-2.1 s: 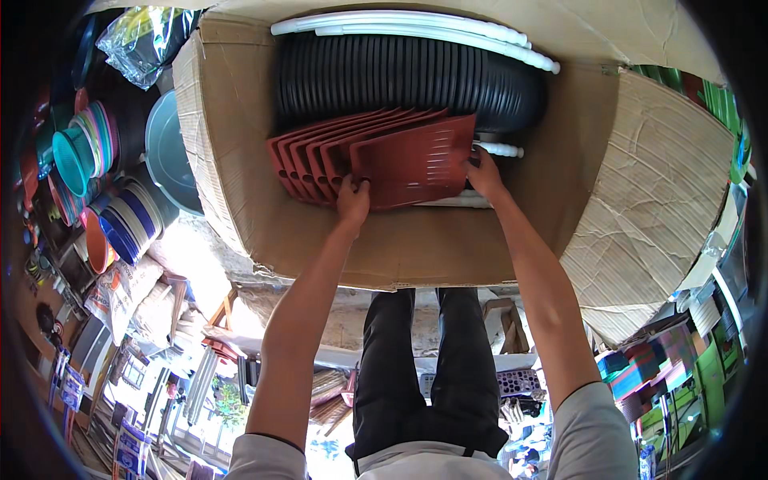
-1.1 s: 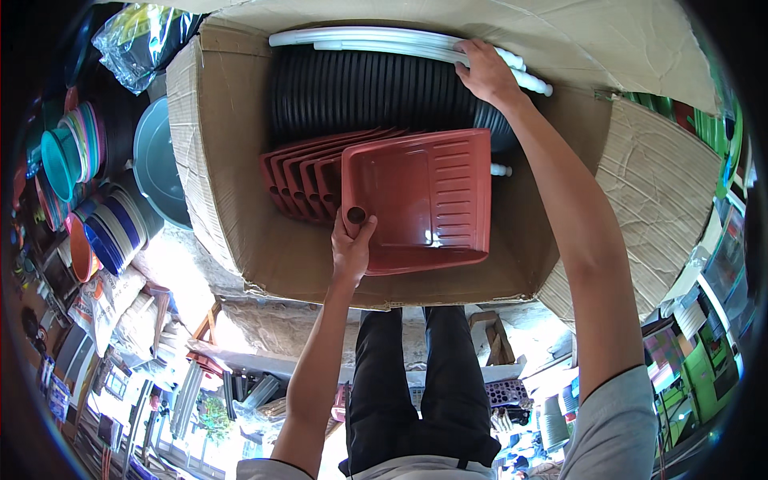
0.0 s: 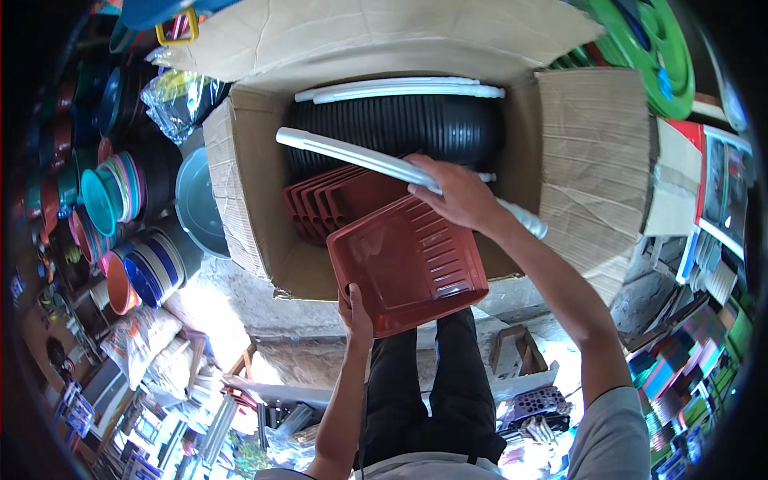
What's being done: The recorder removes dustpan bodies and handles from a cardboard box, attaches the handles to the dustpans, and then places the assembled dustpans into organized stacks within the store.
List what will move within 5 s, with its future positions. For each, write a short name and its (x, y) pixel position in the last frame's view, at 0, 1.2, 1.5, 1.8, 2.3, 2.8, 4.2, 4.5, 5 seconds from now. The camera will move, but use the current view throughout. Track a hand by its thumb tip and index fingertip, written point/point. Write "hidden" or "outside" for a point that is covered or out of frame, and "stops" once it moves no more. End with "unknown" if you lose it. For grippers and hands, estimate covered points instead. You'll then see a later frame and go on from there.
red-brown plastic dustpan: (407, 264) (382, 345) (366, 353) (342, 358) (405, 411) outside outside (331, 475) (347, 377)
white plastic dustpan handle: (414, 175) (581, 478) outside outside outside outside outside outside outside
left hand: (351, 286)/(351, 276) (328, 361)/(320, 349) (310, 376)/(300, 358) (294, 391)/(286, 380) (349, 441)/(331, 426) outside/(304, 465) outside (326, 465)/(281, 478) (322, 380)/(278, 369)
right hand: (419, 188)/(418, 162) outside/(531, 466) outside outside (657, 470)/outside unknown

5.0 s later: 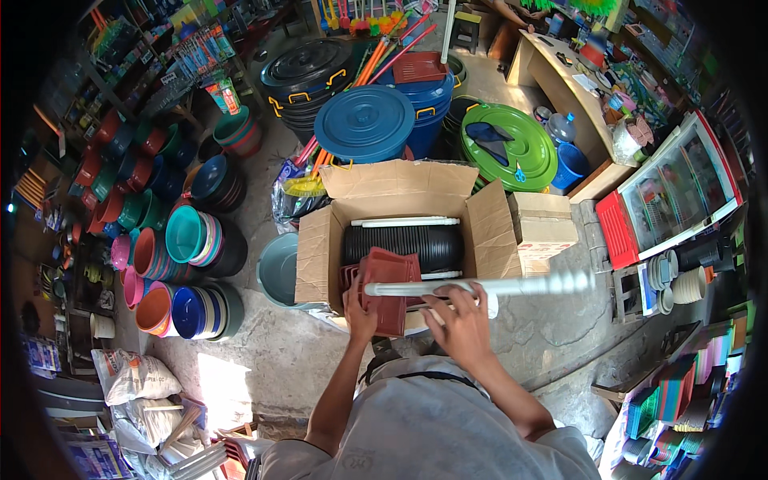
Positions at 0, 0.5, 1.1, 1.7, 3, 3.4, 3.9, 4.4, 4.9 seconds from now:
red-brown plastic dustpan: (385, 290) (422, 303) (433, 297) (447, 298) (430, 287) (429, 281) (425, 267) (440, 292) (414, 319)
white plastic dustpan handle: (468, 288) (286, 285) (278, 374) (332, 382) (256, 305) (253, 313) (259, 244) (409, 171) (453, 189)
left hand: (370, 303)/(358, 277) (386, 304)/(380, 304) (380, 284)/(376, 283) (396, 297)/(384, 285) (381, 318)/(380, 299) (388, 310)/(382, 295) (388, 318)/(382, 298) (403, 324)/(398, 305) (356, 290)/(374, 277)
right hand: (428, 313)/(431, 299) (453, 318)/(465, 295) (484, 303)/(484, 298) (511, 303)/(501, 312) (485, 305)/(478, 289) (487, 299)/(494, 275) (427, 333)/(423, 312) (421, 340)/(412, 320) (466, 326)/(475, 327)

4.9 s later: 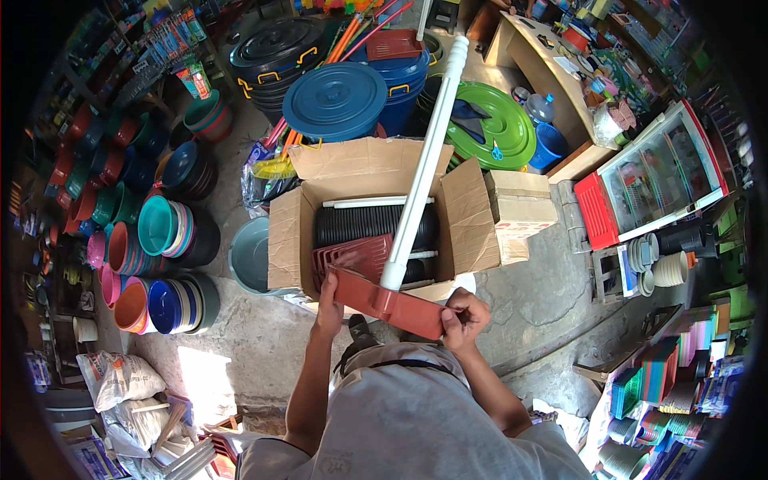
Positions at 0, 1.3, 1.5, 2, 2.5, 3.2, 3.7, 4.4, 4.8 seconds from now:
red-brown plastic dustpan: (388, 304) (413, 299) (417, 293) (434, 262) (419, 243) (412, 266) (416, 267) (364, 300) (319, 346)
white plastic dustpan handle: (427, 166) (490, 188) (494, 193) hidden hidden (509, 243) (465, 185) (239, 354) (288, 475)
left hand: (326, 274)/(346, 260) (349, 285)/(344, 282) (343, 285)/(345, 279) (373, 300)/(376, 277) (397, 304)/(402, 277) (353, 278)/(342, 262) (406, 297)/(383, 280) (348, 332)/(337, 322) (317, 381)/(317, 379)
right hand: (443, 311)/(453, 312) (489, 291)/(476, 286) (506, 287)/(483, 278) (508, 272)/(483, 263) (480, 279)/(447, 281) (475, 291)/(461, 287) (404, 316)/(413, 302) (421, 290)/(426, 269) (347, 316)/(342, 292)

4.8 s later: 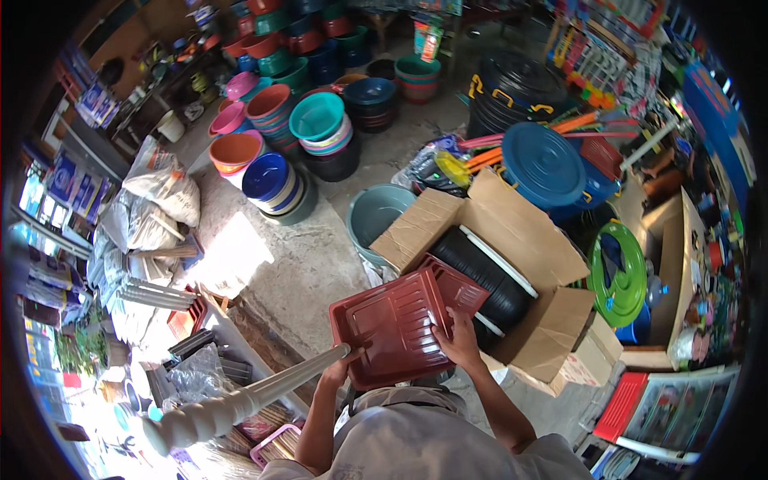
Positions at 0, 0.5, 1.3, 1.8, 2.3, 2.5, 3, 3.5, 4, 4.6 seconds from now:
red-brown plastic dustpan: (394, 329) (325, 296) (224, 231) (207, 196) (182, 176) (178, 178) (157, 196) (137, 241) (136, 272) (137, 305)
white plastic dustpan handle: (258, 394) (186, 333) (140, 277) (140, 218) (127, 196) (134, 192) (122, 196) (107, 246) (112, 248) (100, 262)
left hand: (362, 351)/(362, 349) (296, 309)/(287, 301) (209, 255)/(211, 259) (188, 210)/(191, 215) (170, 192)/(171, 196) (171, 193)/(169, 197) (155, 205)/(154, 211) (137, 254)/(138, 256) (144, 277)/(148, 278) (136, 289)/(139, 289)
right hand: (438, 328)/(451, 308) (368, 291)/(374, 272) (252, 209)/(253, 200) (230, 184)/(238, 177) (201, 163)/(206, 158) (196, 163)/(199, 160) (166, 183)/(167, 184) (142, 224)/(140, 227) (134, 258)/(134, 268) (134, 312)/(137, 315)

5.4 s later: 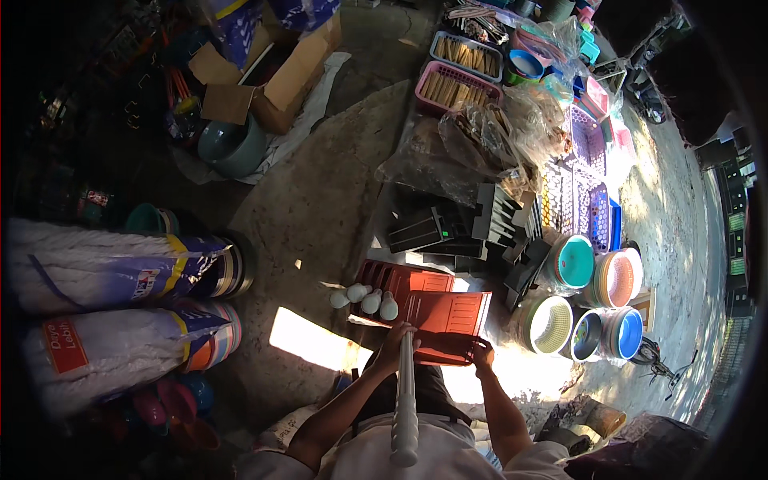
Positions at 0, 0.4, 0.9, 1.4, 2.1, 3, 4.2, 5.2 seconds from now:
red-brown plastic dustpan: (446, 326) (442, 310) (421, 307) stops
white plastic dustpan handle: (406, 396) (423, 359) (408, 335) (410, 326) (407, 315) stops
left hand: (420, 341)/(416, 330) (424, 325)/(421, 313) (404, 308)/(400, 299) (406, 307)/(399, 298) (397, 331)/(396, 321) (359, 397)/(349, 398) (247, 357)/(248, 354) (224, 200)/(229, 203)
right hand: (473, 343)/(474, 339) (470, 326)/(475, 324) (438, 329)/(445, 326) (432, 323)/(436, 321) (433, 350)/(437, 344) (403, 326)/(404, 326) (295, 319)/(302, 318) (293, 251)/(300, 255)

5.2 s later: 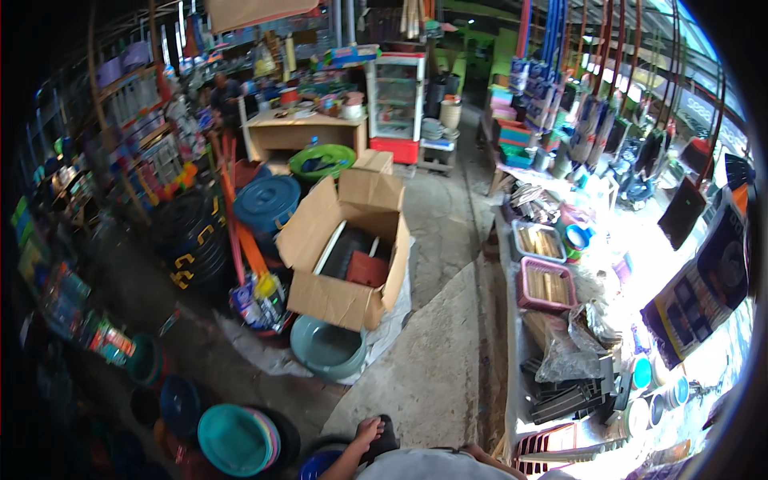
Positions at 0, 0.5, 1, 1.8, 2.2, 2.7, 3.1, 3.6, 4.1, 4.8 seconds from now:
left hand: (374, 418)/(376, 420) (393, 385)/(394, 388) (394, 310)/(395, 315) (412, 239)/(413, 243) (388, 243)/(390, 247) (385, 259)/(386, 264) (393, 260)/(394, 265) (371, 295)/(369, 303) (372, 290)/(368, 301) (373, 269)/(369, 279)
right hand: (445, 448)/(446, 450) (430, 396)/(431, 395) (451, 330)/(449, 335) (464, 272)/(463, 277) (435, 238)/(436, 242) (412, 226)/(412, 230) (416, 237)/(416, 240) (367, 260)/(368, 262) (372, 260)/(369, 262) (329, 246)/(323, 245)

